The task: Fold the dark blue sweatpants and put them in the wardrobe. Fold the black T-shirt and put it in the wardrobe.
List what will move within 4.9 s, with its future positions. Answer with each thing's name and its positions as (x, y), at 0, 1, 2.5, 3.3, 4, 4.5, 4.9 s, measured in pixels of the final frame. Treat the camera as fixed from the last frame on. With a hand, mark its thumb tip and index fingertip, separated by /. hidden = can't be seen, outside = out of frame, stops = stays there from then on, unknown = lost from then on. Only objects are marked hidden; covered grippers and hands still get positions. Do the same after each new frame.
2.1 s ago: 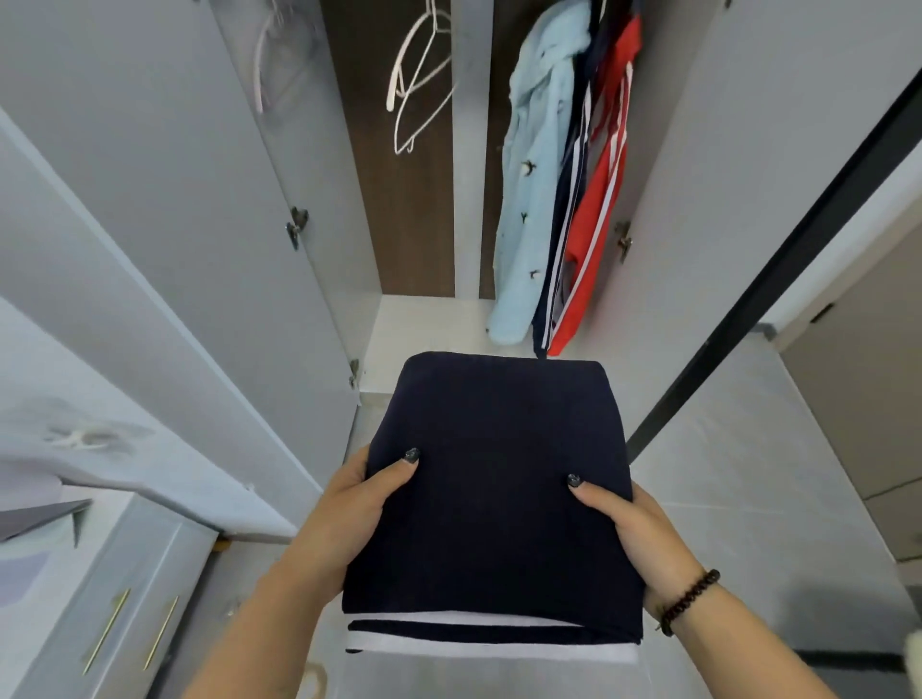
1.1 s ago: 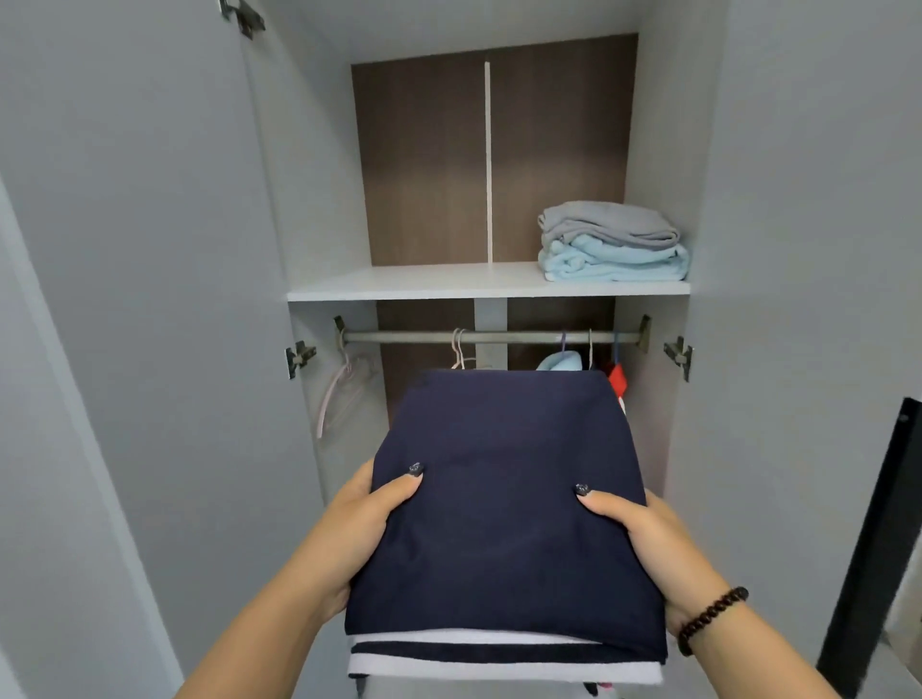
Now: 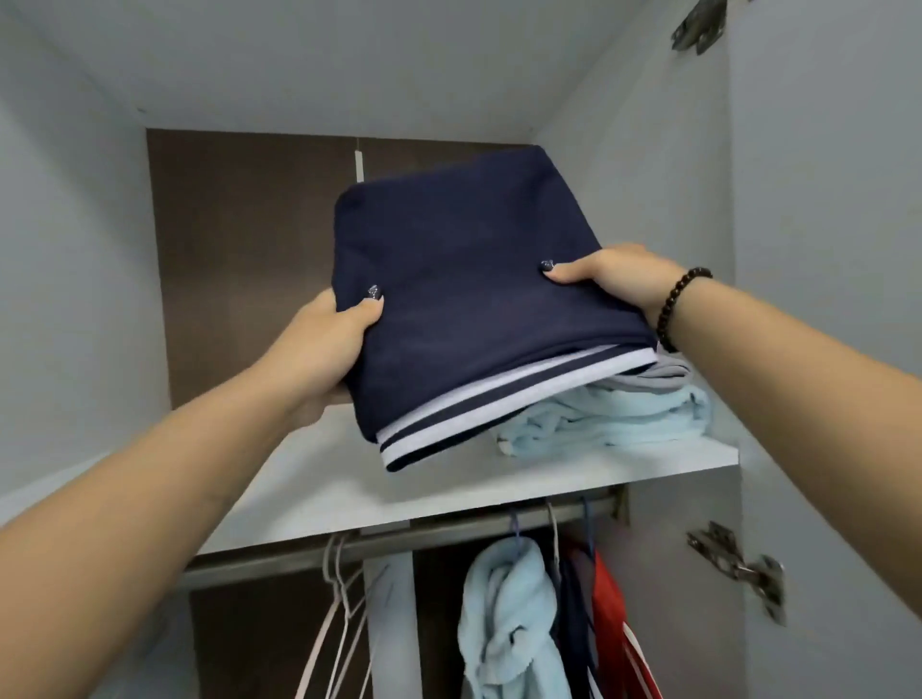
folded navy top with white-striped hem: (475, 295) (554, 340) (604, 330) (604, 330) hidden hidden hidden
left hand: (384, 288)/(393, 280) (541, 313)/(536, 328) (500, 434)/(446, 400) unknown
right hand: (538, 273)/(550, 274) (549, 318)/(552, 309) (582, 385)/(561, 360) unknown

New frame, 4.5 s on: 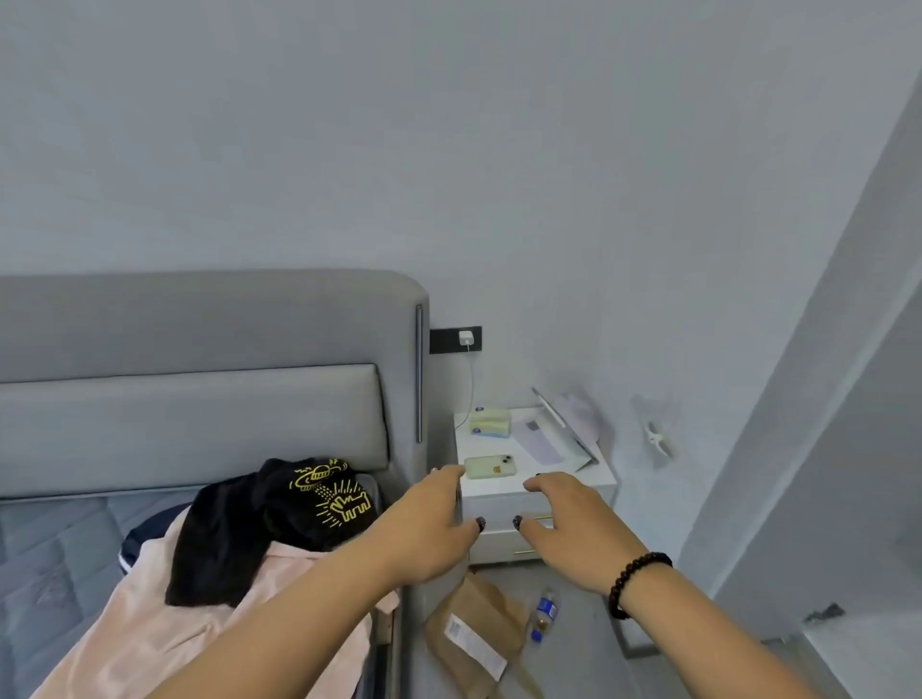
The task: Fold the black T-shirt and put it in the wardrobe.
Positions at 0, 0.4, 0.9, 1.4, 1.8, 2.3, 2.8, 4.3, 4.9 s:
black T-shirt with yellow print: (274, 519) (274, 519) (274, 519) (274, 519) (263, 512) (268, 481) (310, 438) (247, 541) (206, 576)
left hand: (483, 515)/(472, 459) (363, 505)/(350, 467) (327, 476)/(309, 463) (308, 467)/(287, 464) (287, 478)/(255, 489) (270, 458)/(274, 464) (285, 389)/(290, 395) (257, 449)/(245, 461) (262, 544)/(255, 532)
right hand: (514, 510)/(518, 470) (403, 493)/(407, 467) (380, 438)/(375, 426) (341, 428)/(343, 418) (333, 444)/(335, 439) (315, 438)/(317, 440) (336, 413)/(340, 410) (267, 572)/(259, 572) (305, 536)/(309, 528)

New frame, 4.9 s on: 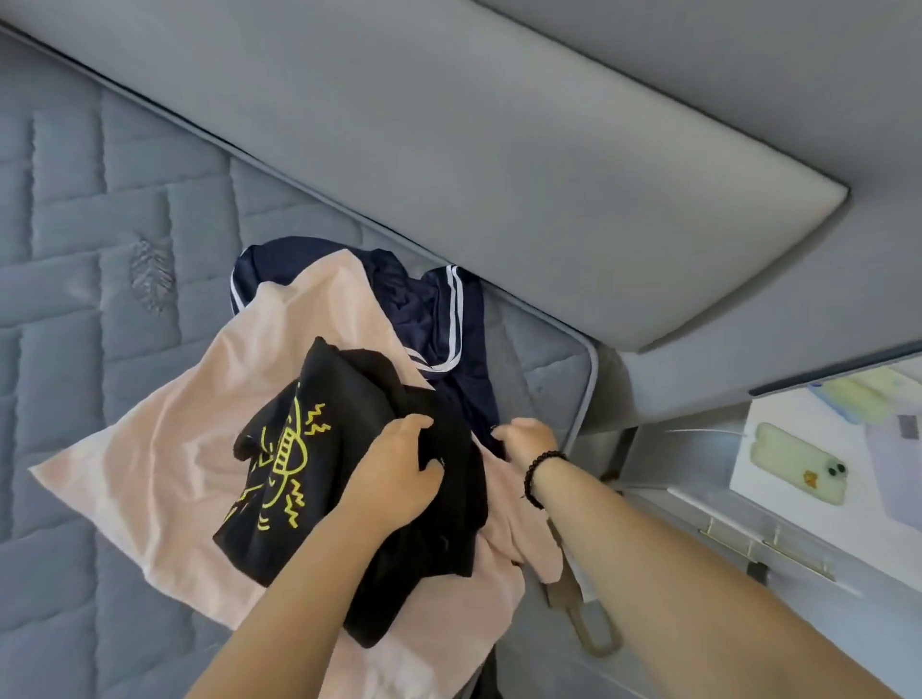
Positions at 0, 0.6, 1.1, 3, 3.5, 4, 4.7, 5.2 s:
black T-shirt with yellow print: (339, 476) (338, 460) (345, 444) hidden hidden hidden hidden hidden
dark blue sweatpants with white side stripes: (411, 310) (416, 308) (500, 221) hidden hidden hidden hidden hidden
left hand: (436, 455)/(428, 410) (445, 435)/(440, 399) (576, 325)/(506, 272) unknown
right hand: (494, 439)/(506, 439) (483, 384)/(480, 411) (736, 20)/(740, 121) unknown

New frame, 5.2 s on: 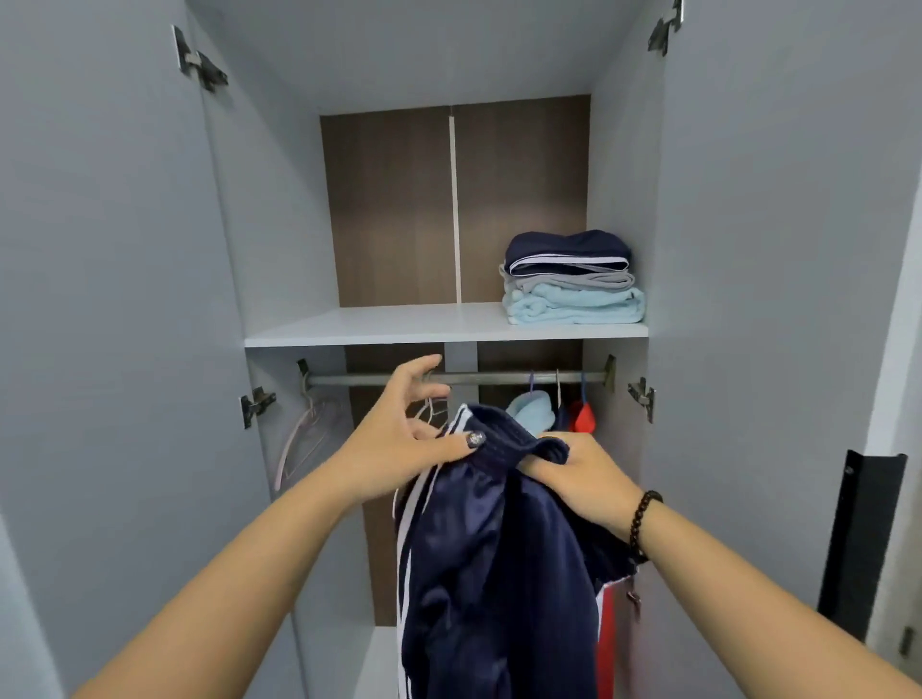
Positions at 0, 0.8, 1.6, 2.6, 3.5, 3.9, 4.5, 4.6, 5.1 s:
dark blue sweatpants with white side stripes: (497, 569) (483, 585) (499, 600) (555, 603) (507, 631) (492, 693) outside outside outside
left hand: (475, 444)/(450, 364) (389, 438)/(393, 445) (398, 470)/(378, 476) (524, 392)/(541, 400) (461, 492)/(468, 438) (468, 522)/(446, 472) outside/(378, 677) outside outside
right hand: (514, 456)/(520, 478) (581, 484)/(580, 490) (586, 425)/(634, 432) (536, 423)/(510, 389) (522, 459)/(535, 461) (488, 539)/(466, 456) (366, 568)/(369, 548) (353, 558)/(352, 533) (448, 607)/(471, 611)

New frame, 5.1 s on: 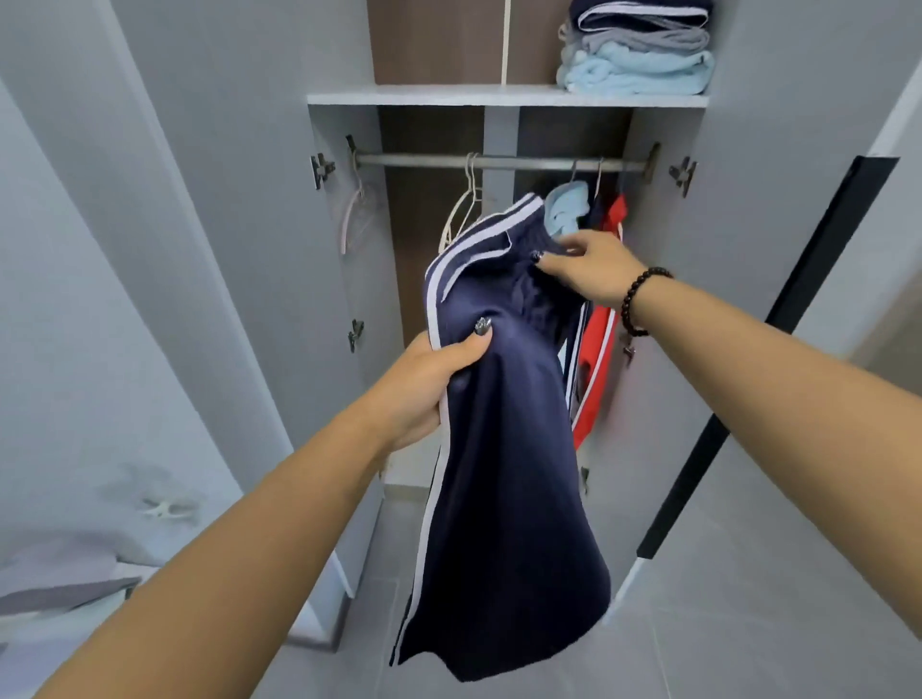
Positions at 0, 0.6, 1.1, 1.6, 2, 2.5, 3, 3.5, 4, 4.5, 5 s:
dark blue sweatpants with white side stripes: (504, 447) (563, 463) (551, 460) (532, 453) (598, 520) (594, 453) (572, 382) (568, 381) (566, 382) (599, 457) (548, 545)
left hand: (491, 327)/(511, 323) (516, 313)/(534, 315) (505, 332)/(519, 335) (476, 316)/(506, 332) (560, 479)/(562, 450) (528, 377)/(528, 360) (495, 259)/(498, 259) (490, 223)/(489, 219) (506, 246)/(511, 228) (499, 335)/(493, 314) (461, 459)/(435, 423)
right hand: (534, 259)/(545, 271) (637, 427)/(598, 432) (578, 428)/(549, 411) (570, 425)/(548, 403) (606, 411)/(587, 386) (669, 341)/(659, 334) (656, 243)/(659, 219) (655, 227)/(655, 196) (661, 265)/(674, 233) (682, 308)/(688, 297) (636, 455)/(652, 459)

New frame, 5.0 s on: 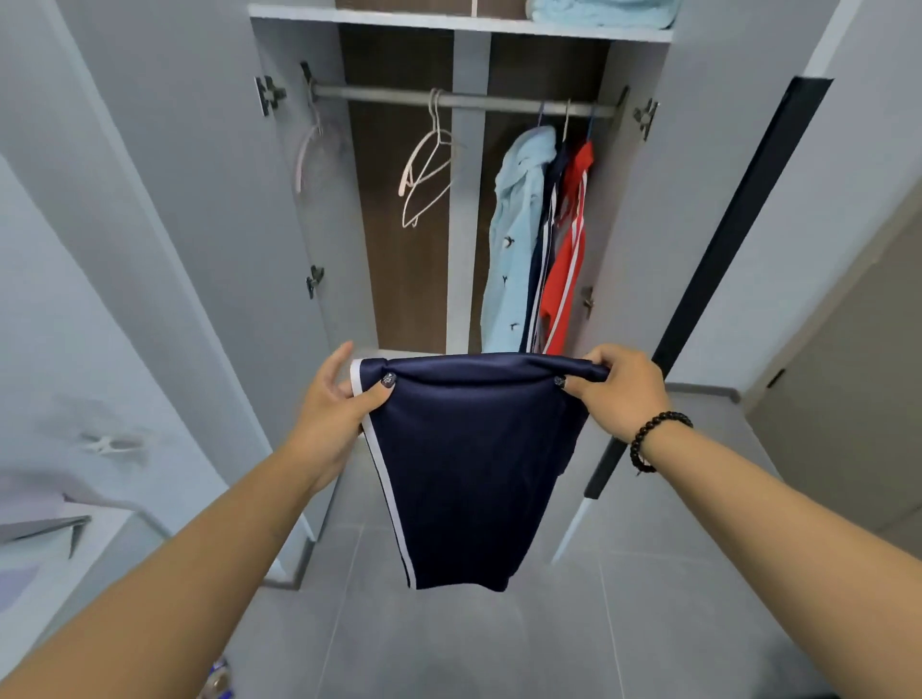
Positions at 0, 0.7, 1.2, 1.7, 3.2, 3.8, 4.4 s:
dark blue sweatpants with white side stripes: (473, 461) (386, 677) outside outside outside outside outside
left hand: (390, 380)/(367, 346) (326, 647)/(326, 620) outside outside outside outside outside
right hand: (563, 379)/(575, 381) (475, 566)/(472, 573) outside outside outside outside outside

